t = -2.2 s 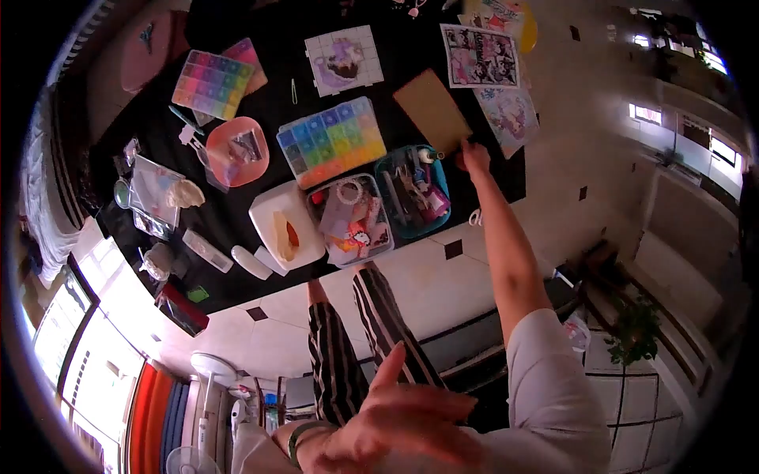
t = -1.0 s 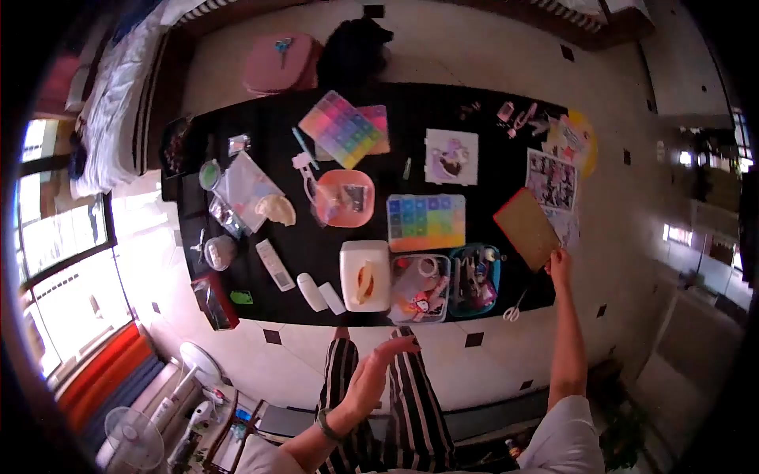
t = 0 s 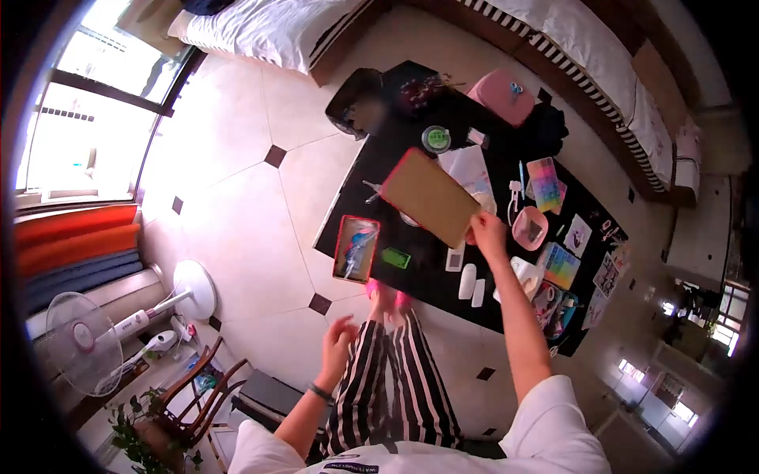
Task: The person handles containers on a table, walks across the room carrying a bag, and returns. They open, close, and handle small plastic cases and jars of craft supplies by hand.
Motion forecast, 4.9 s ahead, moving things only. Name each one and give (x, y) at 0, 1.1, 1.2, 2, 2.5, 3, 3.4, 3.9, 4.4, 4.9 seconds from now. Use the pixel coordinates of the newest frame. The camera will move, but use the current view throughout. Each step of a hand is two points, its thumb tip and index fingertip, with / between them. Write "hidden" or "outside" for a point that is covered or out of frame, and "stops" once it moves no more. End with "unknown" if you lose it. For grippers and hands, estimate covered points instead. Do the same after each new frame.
flat gold tin lid with red rim: (429, 197) (337, 114) (341, 111) (347, 103) (346, 104) (332, 101) (333, 104) (354, 128) (327, 134) (322, 118)
left hand: (347, 332)/(352, 317) (325, 107)/(327, 107) (329, 103)/(331, 103) (344, 93)/(343, 95) (344, 94)/(343, 96) (324, 92)/(324, 90) (315, 102)/(317, 92) (323, 131)/(332, 112) (302, 137)/(309, 118) (309, 118)/(312, 105)
right hand: (473, 217)/(472, 224) (332, 212)/(327, 221) (333, 220)/(327, 228) (340, 223)/(335, 227) (346, 220)/(341, 224) (349, 225)/(343, 230) (346, 189)/(356, 183) (315, 165)/(334, 148) (323, 161)/(333, 146) (328, 199)/(334, 191)

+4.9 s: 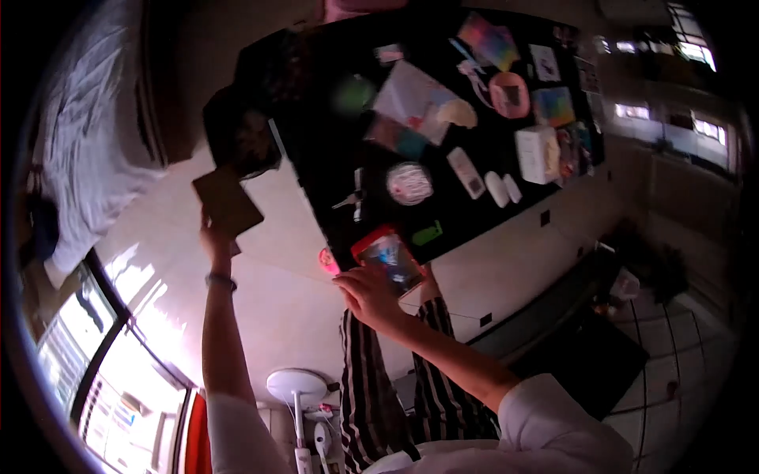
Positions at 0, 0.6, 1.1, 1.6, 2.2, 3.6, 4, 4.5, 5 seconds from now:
flat gold tin lid with red rim: (228, 201) (382, 237) (406, 255) (246, 221) (314, 248) (604, 171) (592, 139) (585, 136) (582, 136)
left hand: (219, 217)/(207, 202) (387, 282)/(362, 259) (430, 294)/(404, 278) (238, 238)/(230, 226) (322, 290)/(303, 275) (582, 221)/(580, 215) (611, 200)/(608, 193) (609, 194)/(607, 187) (607, 195)/(604, 188)
right hand: (342, 291)/(339, 281) (467, 252)/(471, 229) (541, 243)/(540, 231) (453, 308)/(451, 301) (470, 272)/(471, 261) (615, 172)/(614, 171) (603, 140)/(603, 139) (596, 135)/(596, 133) (593, 135)/(592, 132)

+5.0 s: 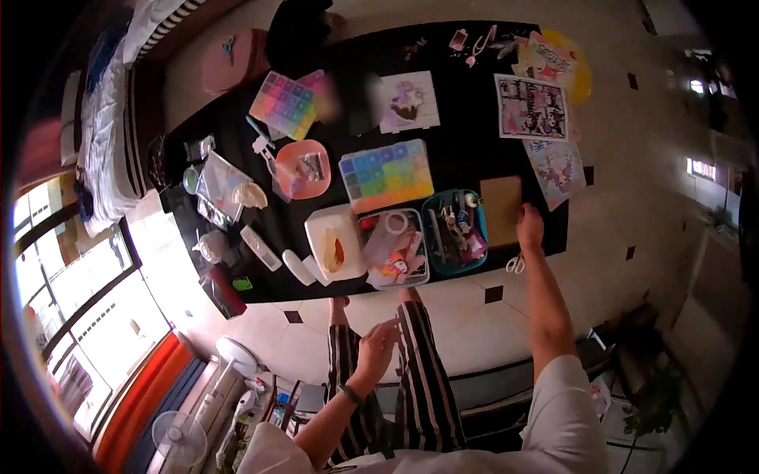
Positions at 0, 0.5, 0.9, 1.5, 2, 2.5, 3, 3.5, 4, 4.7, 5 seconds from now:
pale piece of flatbread: (249, 196) (249, 196) (249, 196) (249, 196) (249, 196) (210, 247) (164, 253) hidden hidden hidden hidden
left hand: (391, 332)/(397, 320) (373, 334)/(377, 322) (311, 328)/(311, 317) (254, 321)/(252, 310) (241, 316)/(238, 305) (198, 289)/(196, 276) (154, 251)/(157, 247) (179, 255)/(174, 248) (210, 271)/(194, 258) (214, 265)/(194, 261) (217, 269)/(196, 267)
right hand: (522, 212)/(524, 207) (522, 215)/(524, 209) (460, 240)/(462, 245) (265, 268)/(270, 269) (242, 213)/(233, 187) (203, 262)/(192, 233) (192, 295)/(183, 269) (212, 255)/(209, 242) (202, 249)/(208, 249) (187, 199)/(181, 182) (192, 194)/(177, 173)

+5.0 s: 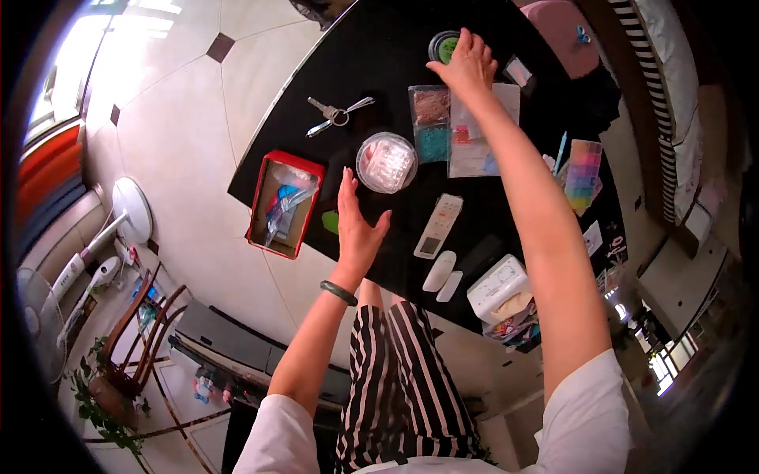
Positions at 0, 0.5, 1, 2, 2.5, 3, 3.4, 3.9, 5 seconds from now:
small round jar with green label: (448, 50) (451, 100) (467, 192) (457, 258) (442, 220) (419, 197) (383, 170) (386, 166) (429, 248)
left hand: (387, 213)/(346, 169) (383, 219)/(342, 182) (381, 247)/(359, 218) (425, 259)/(423, 261) (388, 255)/(380, 252) (358, 257)/(363, 253) (353, 257)/(358, 252) (354, 255)/(357, 250) (357, 267)/(361, 261)
right hand: (432, 62)/(466, 28) (432, 119)/(461, 77) (509, 185)/(459, 168) (487, 265)/(451, 230) (429, 236)/(449, 198) (403, 216)/(431, 171) (372, 188)/(383, 140) (373, 181)/(392, 135) (457, 237)/(422, 229)

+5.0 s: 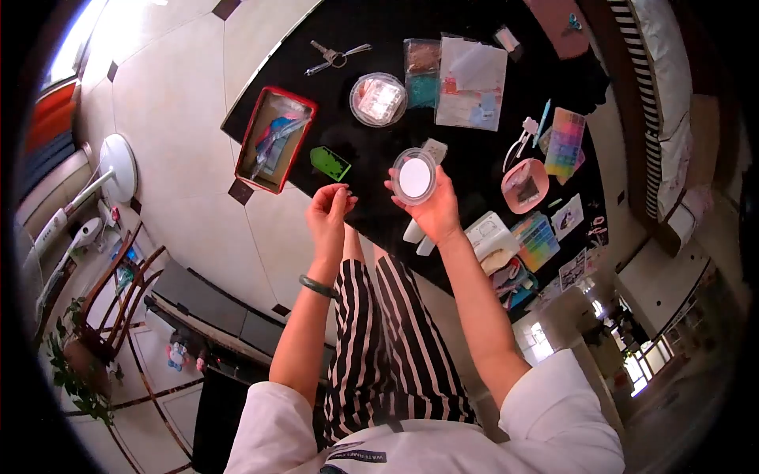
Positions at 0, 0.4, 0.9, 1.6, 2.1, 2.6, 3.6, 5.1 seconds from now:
small round jar with green label: (414, 177) (437, 167) (443, 152) (480, 158) stops
round clear plastic tub: (378, 100) (378, 100) (373, 102) (388, 118) (390, 120) (390, 120) (394, 119) (385, 117)
small clear plastic case: hidden hidden (380, 101) (394, 118) (397, 120) (396, 121) (449, 145) (398, 117)
left hand: (342, 190)/(346, 186) (356, 161)/(361, 159) (362, 101)/(356, 91) (374, 123)/(372, 112) (379, 125)/(371, 109) (376, 128)/(366, 112) (407, 129)/(392, 114) (380, 121)/(368, 121)
right hand: (442, 165)/(408, 159) (455, 161)/(437, 149) (468, 150)/(442, 138) (462, 160)/(493, 150) (430, 143)/(443, 140) (404, 134)/(417, 140) (458, 157)/(458, 165) (400, 131)/(415, 135)

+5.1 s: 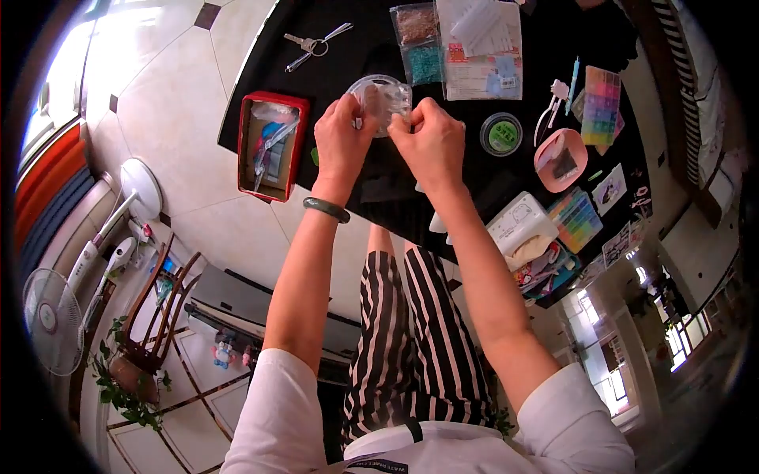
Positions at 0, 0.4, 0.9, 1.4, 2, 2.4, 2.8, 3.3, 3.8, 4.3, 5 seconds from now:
small round jar with green label: (502, 134) (502, 134) (502, 134) (502, 134) (498, 132) (375, 105) (358, 112) (356, 110) (357, 111) (443, 126) (498, 156)
left hand: (370, 112)/(355, 115) (372, 112)/(356, 114) (378, 106)/(368, 117) (388, 101)/(378, 110) (382, 105)/(368, 114) (325, 122)/(333, 130) (319, 139)/(329, 145) (316, 132)/(328, 140) (315, 141)/(329, 146) (332, 168)/(335, 161) (384, 186)/(389, 183)
right hand: (395, 121)/(415, 123) (383, 115)/(400, 120) (388, 114)/(404, 119) (402, 122)/(415, 124) (478, 138)/(509, 127) (365, 125)/(389, 65) (350, 131)/(359, 78) (348, 130)/(354, 73) (346, 135)/(346, 75) (417, 135)/(463, 92) (481, 156)/(516, 137)

